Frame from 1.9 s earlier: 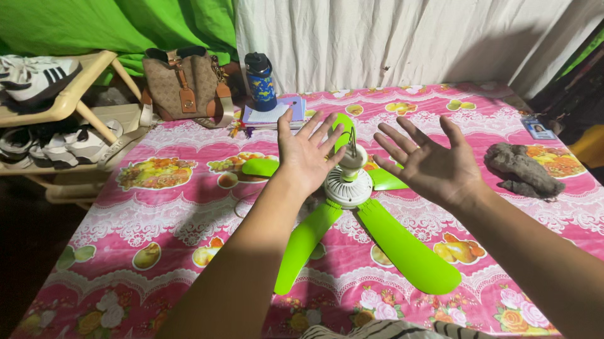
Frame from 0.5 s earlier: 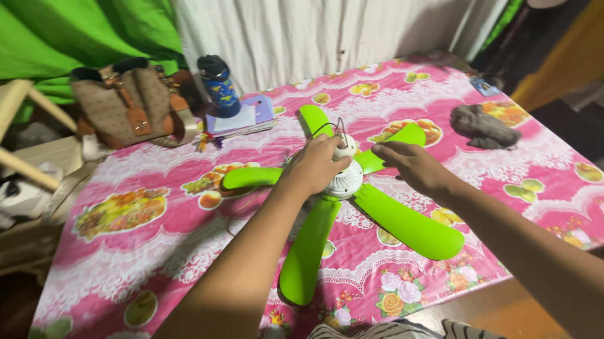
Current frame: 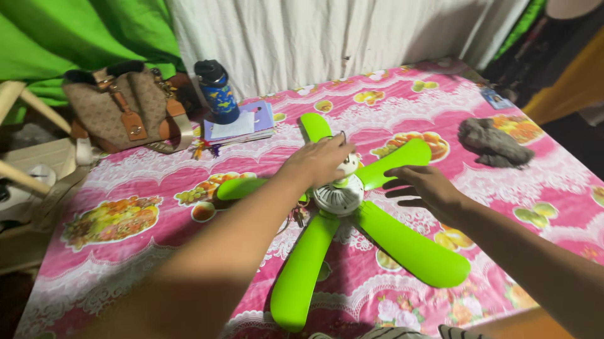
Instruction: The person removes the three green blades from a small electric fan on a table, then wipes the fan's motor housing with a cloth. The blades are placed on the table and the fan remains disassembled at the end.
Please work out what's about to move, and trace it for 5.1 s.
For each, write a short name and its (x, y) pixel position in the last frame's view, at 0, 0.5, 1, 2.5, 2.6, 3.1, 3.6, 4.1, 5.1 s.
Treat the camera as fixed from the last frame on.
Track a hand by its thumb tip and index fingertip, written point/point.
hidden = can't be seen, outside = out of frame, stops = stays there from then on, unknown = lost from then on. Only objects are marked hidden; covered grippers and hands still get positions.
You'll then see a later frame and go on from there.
small white fan with green blades: (339, 192) (342, 186) (352, 188) (344, 185) (346, 182) (353, 149) (377, 124) (381, 121) (352, 129)
green fan blade: (412, 247) (415, 241) (423, 243) (407, 234) (407, 229) (419, 210) (477, 172) (480, 170) (472, 186)
green fan blade: (302, 271) (309, 267) (317, 267) (310, 261) (313, 258) (299, 225) (303, 188) (311, 190) (343, 216)
left hand: (343, 174)/(352, 149) (346, 154)/(347, 129) (356, 185)/(324, 153) (221, 157)/(239, 155) (230, 170)/(245, 161) (240, 135)/(247, 136) (293, 129)/(295, 141) (327, 149)/(321, 152) (309, 157)/(318, 158)
right hand: (399, 171)/(387, 175) (374, 191)/(371, 190) (387, 212)/(383, 210) (336, 177)/(338, 140) (338, 180)/(340, 145) (358, 111)/(363, 96) (355, 67)/(356, 58) (354, 70)/(355, 56) (352, 159)/(323, 122)

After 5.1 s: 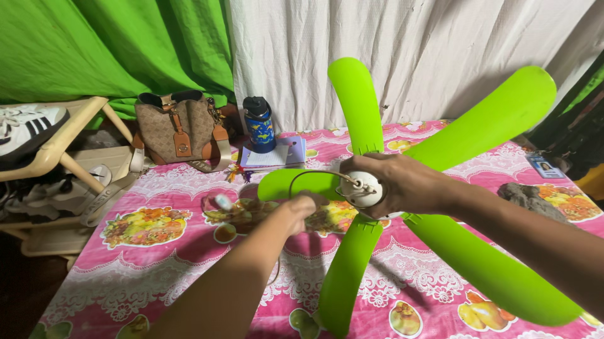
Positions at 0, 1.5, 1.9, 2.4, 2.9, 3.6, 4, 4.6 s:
small white fan with green blades: (368, 188) (349, 237) (350, 238) (357, 239) stops
green fan blade: (491, 271) (416, 301) (423, 309) (425, 313) (413, 313) (437, 306) (424, 312) (420, 316)
green fan blade: (346, 273) (312, 315) (308, 314) (336, 280) (339, 280) (344, 280) (344, 269) (344, 271)
left hand: (330, 201)/(339, 203) (345, 298)/(335, 273) (344, 262)/(323, 229) (362, 255)/(336, 219) (365, 249)/(340, 213) (366, 247)/(338, 213) (365, 245)/(341, 216) (364, 245)/(344, 218)
right hand: (366, 216)/(343, 176) (351, 237)/(337, 204) (403, 252)/(400, 236) (382, 258)/(378, 261) (377, 258)/(373, 262) (383, 255)/(381, 256) (381, 258)/(378, 260) (383, 261)/(378, 262)

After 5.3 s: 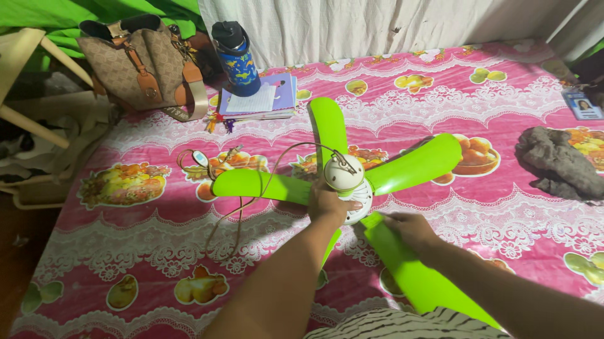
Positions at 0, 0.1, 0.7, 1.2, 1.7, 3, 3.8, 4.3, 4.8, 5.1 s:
small white fan with green blades: (348, 195) (348, 195) (339, 196) (339, 196) (339, 196) (339, 196) (339, 196) (346, 202) (361, 197) (369, 201)
green fan blade: (423, 279) (430, 284) (425, 312) outside (514, 309) outside hidden hidden outside outside
green fan blade: (330, 248) (331, 248) (292, 279) (292, 279) (292, 279) (292, 279) (292, 279) (289, 306) (353, 308) (405, 319)
left hand: (360, 207)/(341, 179) (360, 207)/(339, 177) (361, 215)/(340, 214) (364, 229)/(370, 222) (417, 223)/(412, 220) (410, 189)/(405, 186) (286, 217)/(291, 217) (278, 214)/(282, 213) (317, 225)/(319, 224) (341, 226)/(341, 233)
right hand: (387, 220)/(383, 220) (398, 225)/(392, 226) (443, 200)/(432, 205) (371, 247)/(381, 228) (459, 273)/(508, 237) (565, 271)/(587, 233) (324, 264)/(315, 265) (326, 271)/(315, 268) (372, 270)/(364, 266) (410, 280)/(401, 272)

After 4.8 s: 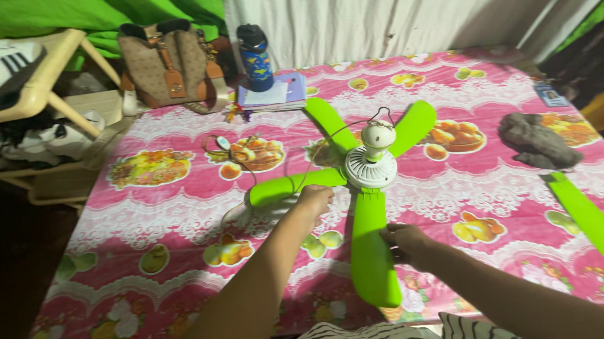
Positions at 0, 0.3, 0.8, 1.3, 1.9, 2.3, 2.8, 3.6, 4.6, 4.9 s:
small white fan with green blades: (370, 166) (376, 171) (377, 175) (373, 169) (373, 169) (373, 169) (373, 169) (373, 169) (378, 172) (384, 166)
green fan blade: (374, 249) (418, 253) (442, 241) (433, 233) (433, 233) (433, 233) (433, 233) (433, 233) (436, 234) (429, 225)
left hand: (333, 193)/(333, 194) (352, 198)/(352, 204) (354, 218)/(358, 212) (301, 225)/(306, 213) (294, 262)/(299, 246) (302, 285)/(298, 275) (323, 294)/(320, 297) (262, 189)/(263, 186) (386, 185)/(366, 157) (386, 190)/(376, 150)
right hand: (382, 231)/(374, 231) (416, 235)/(406, 232) (436, 229)/(427, 222) (387, 223)/(378, 211) (341, 256)/(336, 248) (330, 263)/(325, 259) (331, 265)/(322, 289) (357, 266)/(354, 257) (406, 199)/(403, 201) (405, 196)/(397, 199)

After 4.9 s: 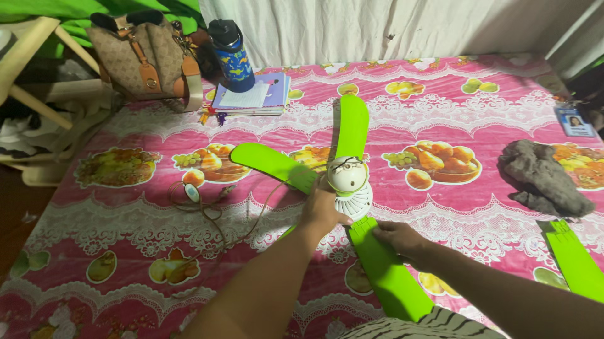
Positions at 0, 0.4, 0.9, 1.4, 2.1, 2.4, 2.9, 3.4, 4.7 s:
green fan blade: (390, 273) (396, 273) (402, 279) (398, 267) (409, 271) (409, 271) (404, 269) (414, 269) (419, 271)
right hand: (375, 230)/(369, 230) (377, 230)/(372, 227) (365, 262)/(382, 215) (371, 263)/(383, 210) (377, 261)/(381, 206) (376, 260)/(383, 206) (378, 262)/(383, 210) (382, 262)/(384, 208) (380, 269)/(385, 209)

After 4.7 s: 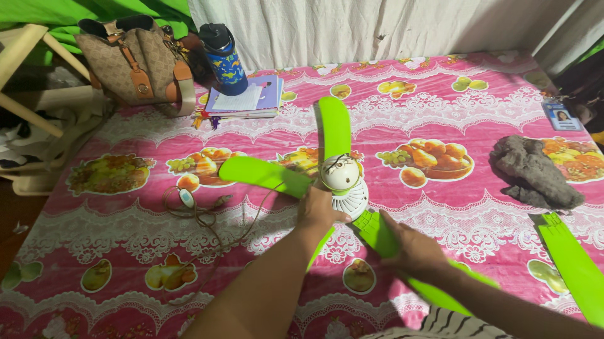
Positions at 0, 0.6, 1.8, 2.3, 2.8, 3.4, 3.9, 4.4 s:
green fan blade: (418, 268) (400, 288) (387, 300) (486, 277) outside outside outside outside
left hand: (347, 221)/(338, 176) (347, 222)/(334, 176) (375, 236)/(376, 224) (440, 220)/(445, 220) (521, 230)/(511, 227) (509, 231)/(505, 231) (512, 231)/(507, 230) (467, 223)/(464, 224)
right hand: (380, 267)/(383, 207) (376, 282)/(392, 224) (413, 269)/(396, 267) (456, 291)/(484, 255) outside outside outside (526, 296)/(553, 267)

